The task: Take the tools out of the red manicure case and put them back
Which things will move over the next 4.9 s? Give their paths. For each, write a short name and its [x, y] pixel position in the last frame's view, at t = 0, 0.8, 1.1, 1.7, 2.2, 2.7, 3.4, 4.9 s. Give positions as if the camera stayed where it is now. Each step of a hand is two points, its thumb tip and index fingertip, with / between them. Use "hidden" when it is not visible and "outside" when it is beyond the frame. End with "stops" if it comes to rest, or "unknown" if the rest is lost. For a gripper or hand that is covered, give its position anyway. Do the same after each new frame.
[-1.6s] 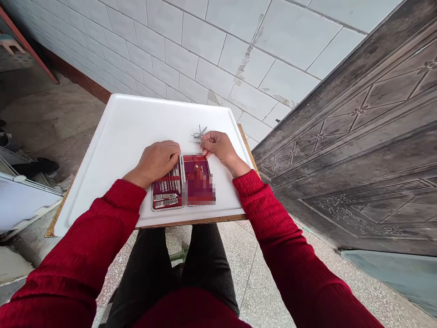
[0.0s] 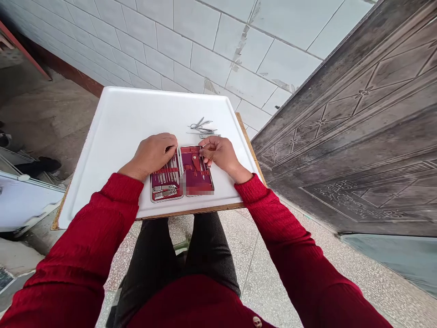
thin metal manicure pick: [202, 158] [205, 162] [204, 163] [203, 164] [206, 173] hidden hidden [209, 170]
flat metal tweezers: [204, 130] [204, 130] [204, 130] [204, 130] [204, 130] [204, 130] [199, 132] [203, 151]
right hand: [197, 153]/[200, 148] [201, 153]/[200, 154] [202, 152]/[199, 155] [201, 155]/[198, 157] [200, 160]/[199, 162] [210, 148]/[208, 151] [205, 132]/[201, 137] [197, 145]/[196, 139]

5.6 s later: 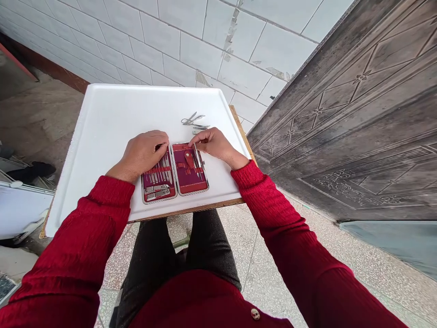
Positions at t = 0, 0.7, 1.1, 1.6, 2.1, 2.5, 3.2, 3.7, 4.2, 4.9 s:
right hand: [193, 147]/[190, 149] [199, 151]/[190, 150] [193, 147]/[191, 150] [193, 150]/[194, 154] [200, 171]/[192, 147] [197, 174]/[190, 141] [200, 172]/[189, 147] [195, 167]/[191, 165] [195, 166]/[187, 163] [202, 135]/[200, 139]

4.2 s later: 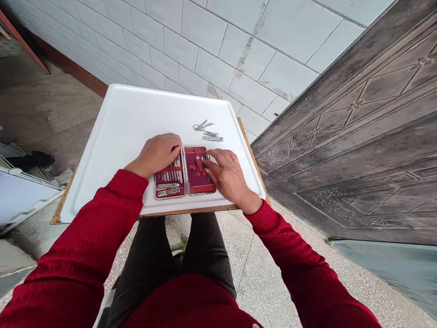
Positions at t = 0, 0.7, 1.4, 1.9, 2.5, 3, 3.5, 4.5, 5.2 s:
right hand: [205, 168]/[197, 164] [215, 140]/[212, 143] [205, 124]/[208, 130] [216, 133]/[212, 133] [213, 134]/[209, 137] [218, 132]/[213, 133] [217, 136]/[213, 137] [215, 136]/[210, 136] [218, 131]/[212, 129]

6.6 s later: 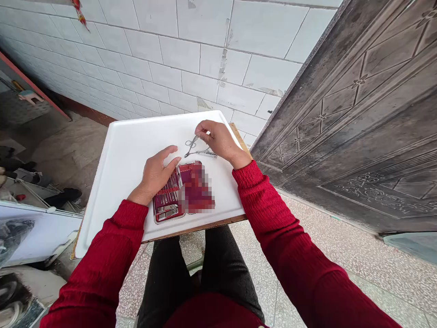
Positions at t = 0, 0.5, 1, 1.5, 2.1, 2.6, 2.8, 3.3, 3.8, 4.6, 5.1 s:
metal cuticle nipper: [193, 146] [182, 162] [178, 161] [192, 160] [196, 158] [191, 158] [188, 161] [188, 163] [193, 173] [191, 179] [191, 179]
left hand: [178, 158]/[178, 150] [187, 159]/[186, 165] [179, 149]/[177, 156] [186, 168]/[186, 172] [193, 174]/[193, 173] [190, 173]/[189, 180] [194, 173]/[193, 177] [195, 173]/[191, 176] [192, 170]/[195, 174] [181, 173]/[183, 173] [181, 167]/[183, 171]
right hand: [198, 132]/[197, 138] [179, 153]/[181, 158] [176, 152]/[185, 153] [183, 147]/[196, 154] [193, 149]/[201, 157] [198, 150]/[194, 146] [196, 153]/[192, 148] [196, 154]/[192, 149] [191, 155]/[191, 158] [197, 161]/[196, 166] [212, 151]/[207, 154]

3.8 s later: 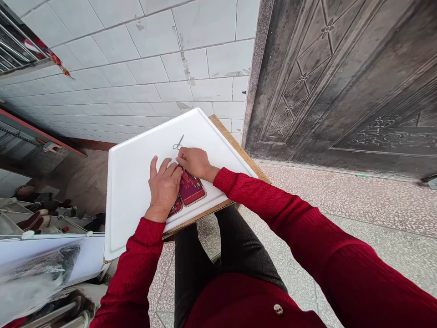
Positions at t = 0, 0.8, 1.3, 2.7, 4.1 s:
large silver nail clipper: hidden hidden [189, 153] [195, 156] [178, 166]
left hand: [179, 170]/[184, 174] [172, 176]/[176, 176] [171, 170]/[175, 174] [172, 171]/[177, 176] [168, 169]/[173, 172]
right hand: [178, 158]/[180, 160] [185, 162]/[186, 166] [196, 149]/[194, 153] [193, 153]/[193, 153] [175, 168]/[176, 172]

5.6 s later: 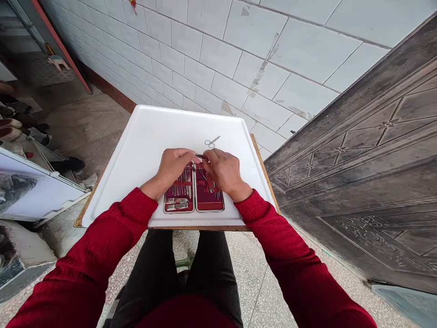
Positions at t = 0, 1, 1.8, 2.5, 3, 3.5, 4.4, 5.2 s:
large silver nail clipper: [201, 157] [202, 158] [206, 164] [205, 164] [205, 164] [205, 163] [220, 163] [222, 159]
left hand: [198, 153]/[199, 160] [198, 155]/[200, 163] [198, 164]/[196, 167] [197, 165]/[196, 167] [197, 165]/[196, 168] [197, 165]/[196, 167] [193, 160]/[196, 164] [193, 159]/[195, 164]
right hand: [203, 157]/[205, 162] [203, 158]/[204, 162] [219, 165]/[217, 166] [214, 165]/[212, 166] [217, 166]/[212, 169] [212, 166]/[208, 168] [232, 150]/[227, 151] [223, 158]/[223, 159]

